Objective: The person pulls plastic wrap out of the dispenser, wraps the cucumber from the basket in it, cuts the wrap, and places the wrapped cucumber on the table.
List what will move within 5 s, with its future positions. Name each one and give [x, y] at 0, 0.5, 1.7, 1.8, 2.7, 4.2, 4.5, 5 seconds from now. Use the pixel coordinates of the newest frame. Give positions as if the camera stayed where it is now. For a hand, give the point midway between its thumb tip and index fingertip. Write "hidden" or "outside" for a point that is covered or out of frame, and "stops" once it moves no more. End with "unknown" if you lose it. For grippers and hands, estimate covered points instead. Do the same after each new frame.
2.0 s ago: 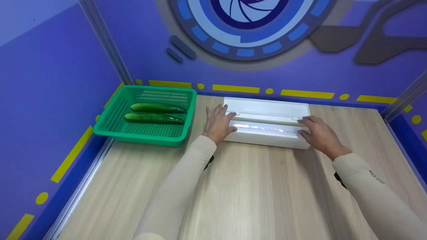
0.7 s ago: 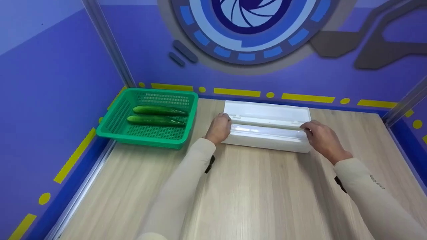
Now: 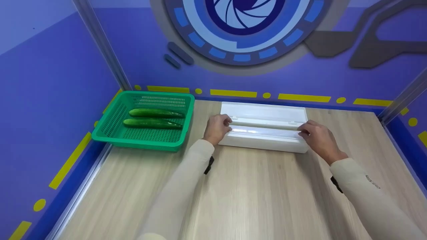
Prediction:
clear plastic wrap sheet: [264, 131] [265, 130] [265, 125] [265, 124] [266, 118] [272, 113] [272, 115] [274, 128]
left hand: [234, 128] [233, 127] [231, 117] [230, 116] [229, 109] [229, 100] [230, 105] [228, 123]
right hand: [301, 135] [302, 132] [309, 123] [310, 123] [315, 114] [331, 106] [333, 110] [333, 133]

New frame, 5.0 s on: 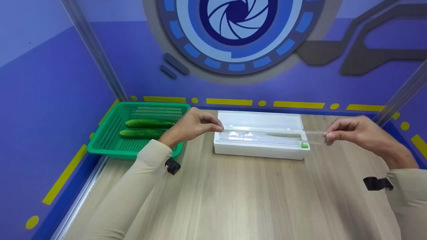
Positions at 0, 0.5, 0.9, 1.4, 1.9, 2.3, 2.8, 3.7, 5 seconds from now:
clear plastic wrap sheet: [270, 135] [270, 147] [267, 164] [263, 173] [261, 178] stops
left hand: [225, 132] [226, 151] [226, 177] [224, 197] [224, 201] [226, 198] [229, 199] [230, 199] [221, 175]
right hand: [329, 139] [330, 161] [322, 184] [308, 203] [303, 205] [298, 204] [296, 202] stops

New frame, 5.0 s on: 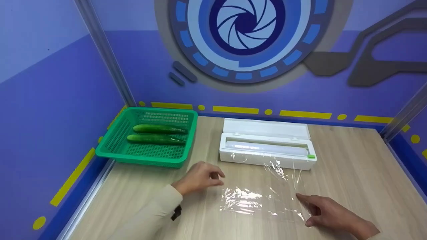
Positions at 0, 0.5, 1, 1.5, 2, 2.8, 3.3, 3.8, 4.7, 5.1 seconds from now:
green cucumber: [156, 139] [156, 139] [156, 139] [156, 139] [156, 139] [155, 142] [155, 145] [155, 146] [158, 137] [166, 132]
left hand: [226, 183] [202, 145] [187, 135] [177, 133] [173, 138] [167, 140] [168, 147] [170, 147] [175, 132] [184, 129]

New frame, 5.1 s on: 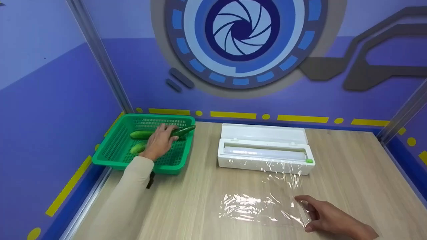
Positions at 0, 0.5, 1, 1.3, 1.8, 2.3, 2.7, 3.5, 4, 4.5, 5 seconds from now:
green cucumber: [163, 139] [180, 138] [206, 149] [216, 158] [234, 176] [252, 192] [260, 200] [267, 203] [268, 201] stops
left hand: [182, 135] [200, 139] [226, 152] [237, 162] [255, 181] [272, 196] [281, 206] [288, 208] [280, 204] stops
right hand: [300, 214] [301, 213] [300, 213] [300, 213] [300, 213] [300, 212] [300, 212] [300, 212] [301, 212] [301, 210] [314, 222]

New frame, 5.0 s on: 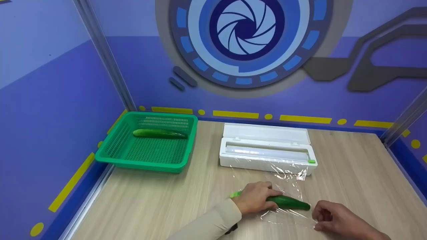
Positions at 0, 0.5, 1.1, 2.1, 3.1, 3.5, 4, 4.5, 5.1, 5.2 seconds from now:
left hand: [282, 203] [283, 203] [283, 203] [282, 204] [283, 205] [283, 204] [283, 204] [283, 202] [273, 197] [270, 199]
right hand: [315, 223] [312, 228] [311, 219] [312, 204] [306, 197] [306, 202] [304, 207] stops

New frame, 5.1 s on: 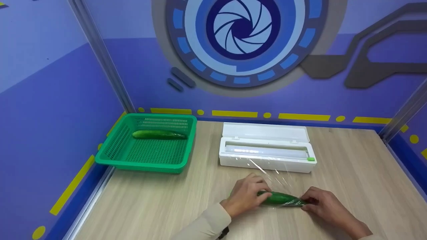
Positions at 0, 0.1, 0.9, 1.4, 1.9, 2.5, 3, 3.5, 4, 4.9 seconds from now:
left hand: [273, 195] [270, 198] [240, 220] [235, 211] [240, 205] [241, 194] [238, 187] [237, 188] [240, 192] [244, 200]

